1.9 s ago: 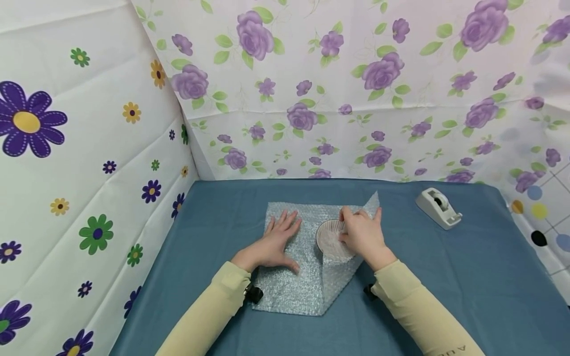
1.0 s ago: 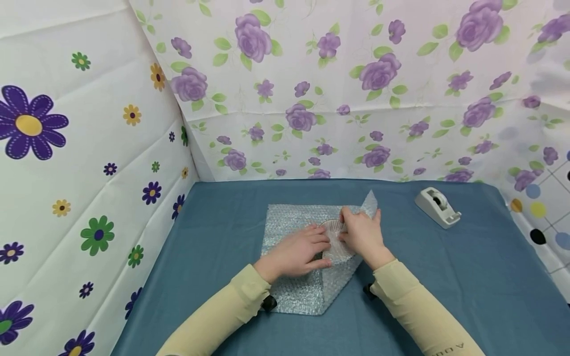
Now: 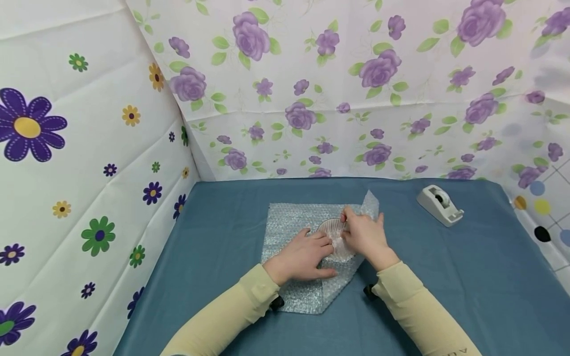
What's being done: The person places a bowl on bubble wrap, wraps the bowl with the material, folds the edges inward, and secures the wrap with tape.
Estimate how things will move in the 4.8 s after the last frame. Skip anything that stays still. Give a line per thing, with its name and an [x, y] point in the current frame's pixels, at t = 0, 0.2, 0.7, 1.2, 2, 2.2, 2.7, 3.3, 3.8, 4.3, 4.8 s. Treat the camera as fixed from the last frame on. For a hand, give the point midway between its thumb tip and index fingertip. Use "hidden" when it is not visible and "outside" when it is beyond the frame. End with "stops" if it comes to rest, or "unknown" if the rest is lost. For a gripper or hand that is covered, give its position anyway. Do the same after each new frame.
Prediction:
right hand: [339, 227] [339, 227] [338, 227] [363, 197] [379, 206] [382, 205] [376, 203] [376, 205] [381, 201] [375, 199] [370, 202]

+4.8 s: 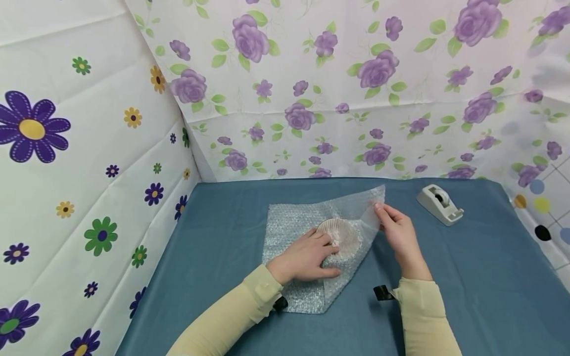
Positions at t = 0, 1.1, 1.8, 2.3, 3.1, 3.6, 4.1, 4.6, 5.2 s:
left hand: [335, 259] [334, 259] [333, 259] [329, 259] [291, 240] [276, 231] [275, 230] [273, 230] [268, 226]
right hand: [370, 202] [347, 220] [346, 223] [344, 224] [330, 235] [327, 240] [325, 242] [325, 246] [326, 247]

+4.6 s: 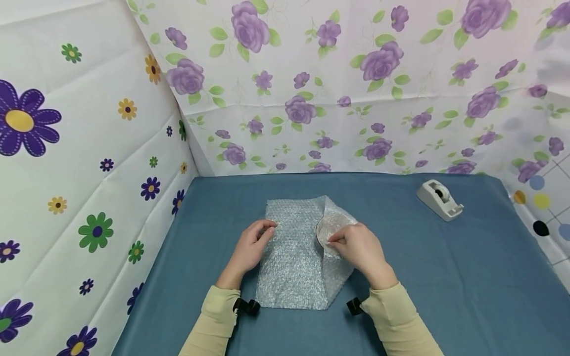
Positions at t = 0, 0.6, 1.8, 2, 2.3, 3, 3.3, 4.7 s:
left hand: [273, 225] [267, 222] [262, 205] [267, 203] [273, 206] [277, 207] [278, 209] [295, 210]

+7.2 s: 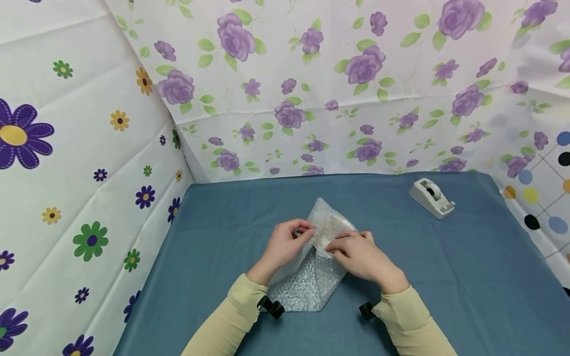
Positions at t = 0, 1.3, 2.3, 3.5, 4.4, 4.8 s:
left hand: [311, 229] [319, 234] [325, 239] [326, 257] [326, 260] [320, 254]
right hand: [324, 248] [340, 235] [344, 224] [333, 238] [329, 246] [328, 247]

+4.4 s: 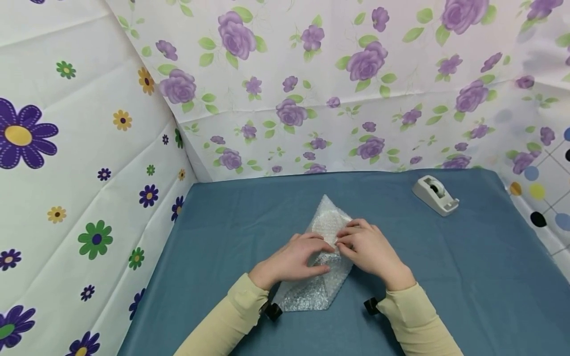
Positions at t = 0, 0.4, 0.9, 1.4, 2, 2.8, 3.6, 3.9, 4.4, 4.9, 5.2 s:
left hand: [328, 258] [323, 252] [321, 254] [309, 258] [268, 247] [267, 262] [262, 257] [258, 259] [259, 271] [255, 275] [260, 271]

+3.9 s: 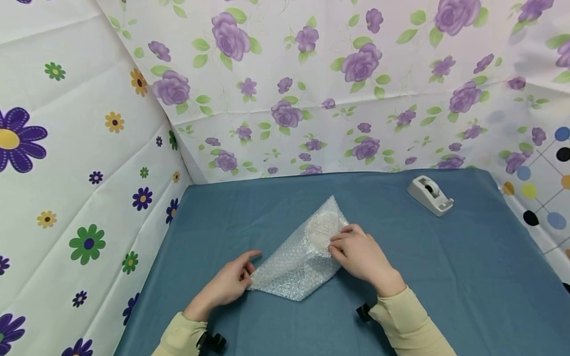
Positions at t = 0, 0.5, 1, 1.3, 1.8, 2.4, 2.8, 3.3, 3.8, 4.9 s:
clear bubble wrap sheet: [306, 254] [306, 254] [306, 254] [307, 253] [309, 251] [313, 246] [320, 241] [323, 237] [326, 236] [329, 236]
left hand: [254, 261] [256, 273] [251, 278] [256, 273] [256, 262] [266, 242] [283, 229] [297, 219] [308, 222] [320, 229]

